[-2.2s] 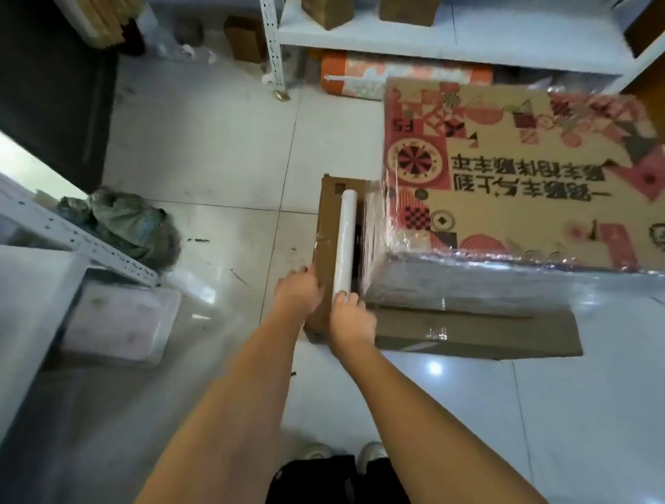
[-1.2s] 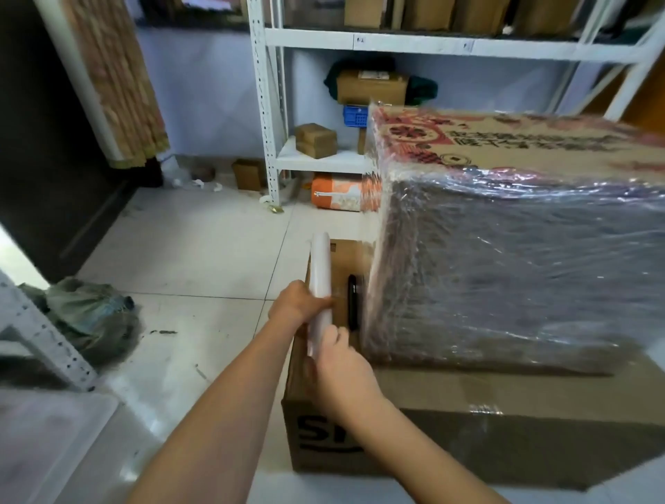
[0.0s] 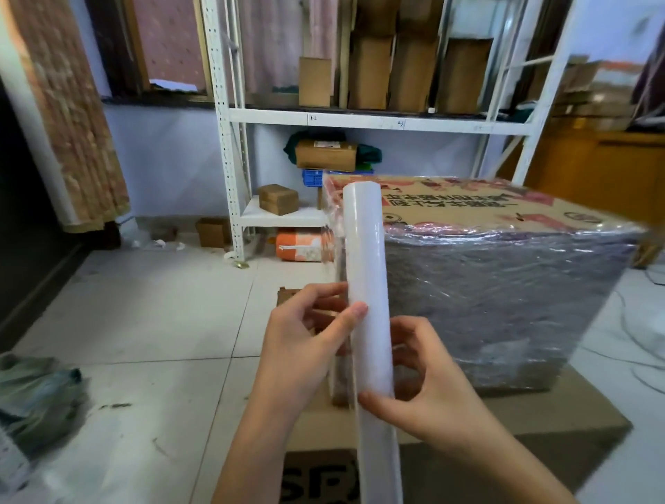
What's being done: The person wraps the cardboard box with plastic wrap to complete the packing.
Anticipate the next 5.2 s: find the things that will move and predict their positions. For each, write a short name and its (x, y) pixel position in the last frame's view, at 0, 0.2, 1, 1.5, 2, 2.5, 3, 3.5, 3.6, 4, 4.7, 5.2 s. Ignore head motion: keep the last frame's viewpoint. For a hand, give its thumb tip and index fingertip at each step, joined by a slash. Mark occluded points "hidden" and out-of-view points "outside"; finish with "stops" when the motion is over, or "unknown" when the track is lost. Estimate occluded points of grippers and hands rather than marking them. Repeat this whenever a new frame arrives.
white roll of plastic wrap: (372, 348) (418, 347) (472, 345) (455, 341) (455, 336) (457, 336) (420, 325) (404, 331) (401, 330) (396, 329) (394, 328) (392, 326)
left hand: (367, 308)/(355, 283) (404, 315)/(406, 296) (477, 277)/(464, 283) (419, 275)/(428, 280) (420, 274)/(426, 282) (406, 277)/(409, 277) (362, 256)/(363, 260) (344, 271)/(342, 275) (343, 273)/(343, 274) (335, 273)/(341, 277) (341, 224)/(342, 233) (340, 222)/(335, 226)
right hand: (351, 400)/(374, 328) (401, 400)/(414, 326) (431, 373)/(448, 343) (429, 329)/(439, 309) (426, 311)/(436, 301) (462, 306)/(430, 303) (406, 302)/(406, 285) (387, 310)/(405, 271) (383, 309)/(404, 269) (375, 314)/(402, 272) (373, 316)/(399, 272) (366, 312)/(399, 275)

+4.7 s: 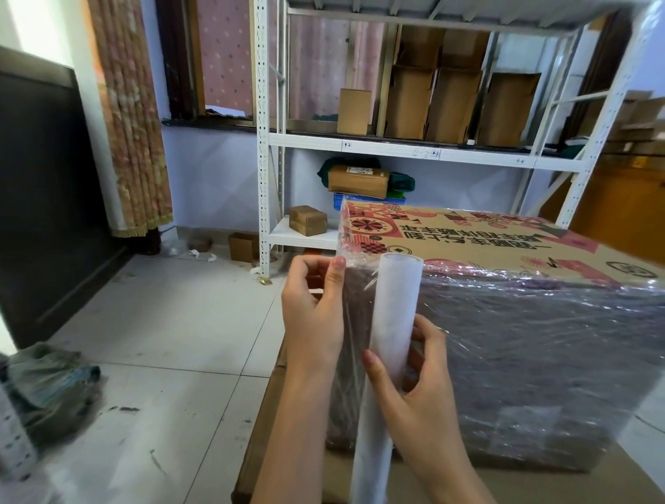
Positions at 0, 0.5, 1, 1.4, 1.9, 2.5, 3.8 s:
white roll of plastic wrap: (384, 376) (385, 373) (385, 379) (384, 381) (375, 378) stops
left hand: (340, 254)/(340, 263) (341, 251)/(334, 256) (320, 283)/(326, 298) (377, 422)/(368, 402) (351, 411)/(349, 408) (367, 472)/(351, 477) (360, 466)/(340, 443)
right hand: (362, 359)/(396, 313) (359, 352)/(398, 315) (365, 347)/(394, 320) (365, 349)/(394, 326) (360, 379)/(380, 361) (358, 373)/(376, 357) (362, 371)/(368, 359)

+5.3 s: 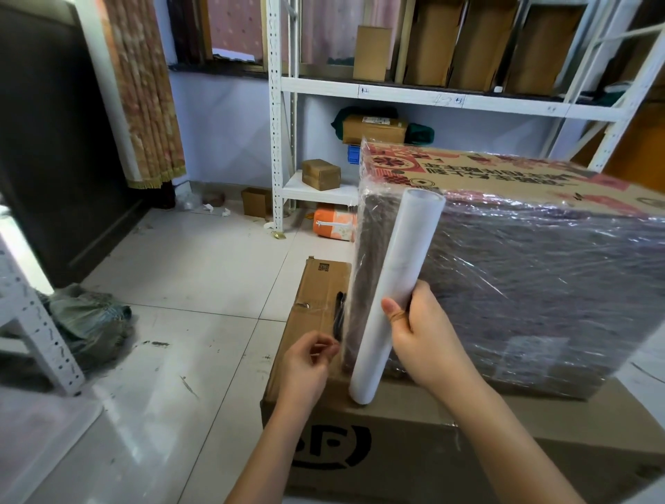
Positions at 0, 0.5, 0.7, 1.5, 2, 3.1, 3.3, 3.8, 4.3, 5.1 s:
white roll of plastic wrap: (391, 298) (388, 299) (387, 298) (388, 300) (385, 301) (405, 301) (406, 300) (408, 300) (411, 299) (424, 299)
left hand: (336, 346)/(339, 345) (330, 343)/(328, 334) (324, 300)/(330, 292) (350, 288)/(353, 291) (353, 269)/(349, 259) (377, 205)/(362, 168) (353, 253)/(343, 220) (322, 309)/(311, 296) (349, 325)/(349, 320) (385, 260)/(354, 222)
right hand: (384, 293)/(389, 286) (378, 292)/(390, 286) (378, 293)/(390, 285) (377, 294)/(388, 280) (374, 292)/(387, 287) (377, 321)/(401, 276) (380, 318)/(401, 275) (386, 315)/(408, 276) (386, 315)/(410, 278) (396, 317)/(419, 268)

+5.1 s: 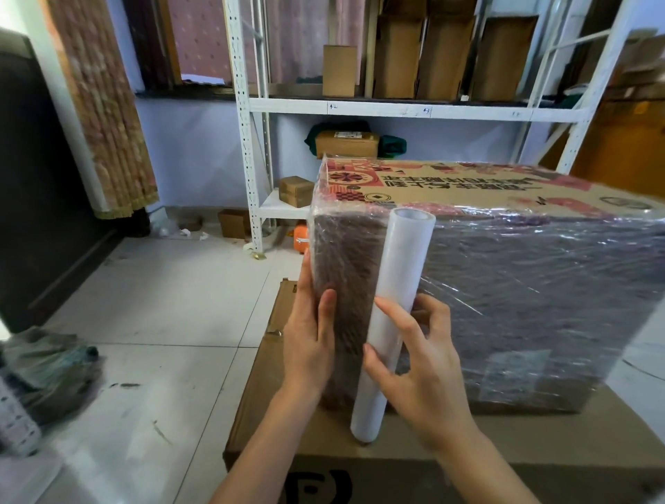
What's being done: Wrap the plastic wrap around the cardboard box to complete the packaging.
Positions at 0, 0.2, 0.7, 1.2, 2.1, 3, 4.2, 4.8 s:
white roll of plastic wrap: (388, 326) (393, 307) (384, 178) (390, 145) (407, 143) (429, 146) (463, 141) (474, 152)
film-wrapped cardboard box with red print: (478, 284) (474, 278) (475, 205) (463, 186) (449, 176) (451, 190) (446, 204) (437, 204)
left hand: (339, 288)/(308, 246) (337, 267)/(309, 233) (332, 150)/(311, 145) (329, 136)/(316, 139) (328, 134)/(313, 141) (402, 139)/(396, 118) (416, 182)/(404, 152) (412, 180)/(402, 156)
right hand: (361, 347)/(379, 293) (372, 328)/(381, 270) (352, 200)/(377, 134) (372, 160)/(390, 113) (388, 151)/(422, 128) (407, 160)/(423, 130) (451, 147)/(447, 131) (451, 173)/(473, 138)

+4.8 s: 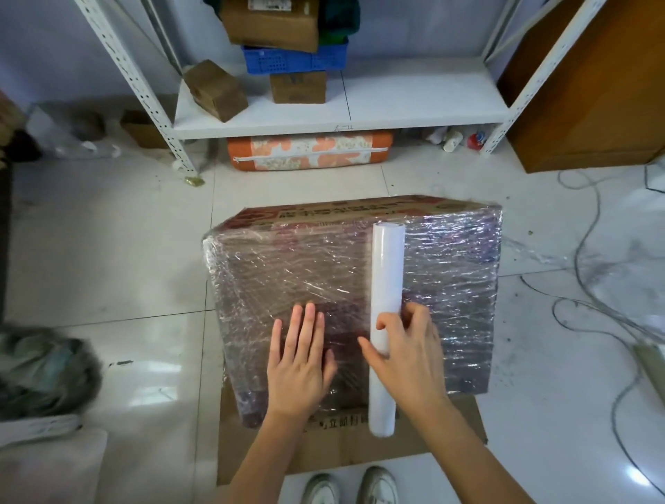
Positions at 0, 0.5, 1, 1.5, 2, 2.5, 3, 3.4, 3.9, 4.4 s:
white roll of plastic wrap: (386, 329) (407, 319) (423, 325) (429, 328) (448, 327) (471, 323) (472, 326) (482, 320) (492, 328) (509, 331)
left hand: (326, 342)/(316, 308) (369, 369)/(371, 328) (374, 383)/(379, 344) (390, 350)/(391, 308) (413, 325)/(404, 278) (410, 323)/(401, 278) (414, 325)/(405, 281) (427, 299)/(417, 255) (434, 237)/(411, 206) (434, 245)/(408, 221)
right hand: (362, 344)/(385, 324) (401, 346)/(397, 320) (414, 345)/(420, 326) (411, 353)/(431, 336) (427, 357)/(443, 336) (470, 348)/(474, 320) (458, 341)/(503, 307) (472, 331)/(494, 315) (467, 315)/(496, 293) (490, 324)/(509, 298)

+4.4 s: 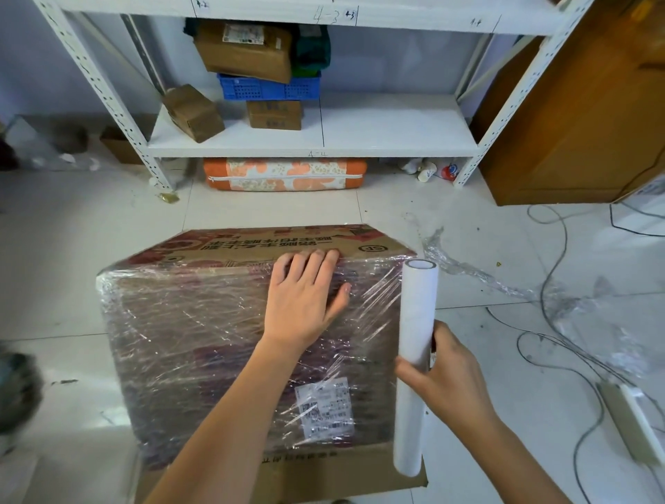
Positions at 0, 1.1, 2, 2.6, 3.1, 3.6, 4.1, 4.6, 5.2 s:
white roll of plastic wrap: (414, 368) (433, 379) (428, 370) (430, 364) (429, 360) (429, 367) (426, 357) (425, 346) (430, 338)
film-wrapped cardboard box with red print: (260, 343) (265, 349) (266, 346) (261, 351) (255, 346) (254, 355) (275, 347) (318, 344) (306, 344)
left hand: (343, 276)/(324, 250) (347, 289)/(330, 267) (341, 269)/(327, 266) (378, 326)/(380, 280) (401, 431)/(427, 389) (402, 334)/(388, 281) (430, 289)/(377, 273) (437, 286)/(378, 272) (420, 273)/(383, 264)
right hand: (395, 359)/(416, 333) (410, 353)/(444, 336) (412, 346)/(431, 322) (429, 335)/(424, 319) (430, 326)/(423, 311) (431, 336)/(421, 318) (429, 309)/(420, 303) (423, 318)/(418, 303) (425, 307)/(414, 297)

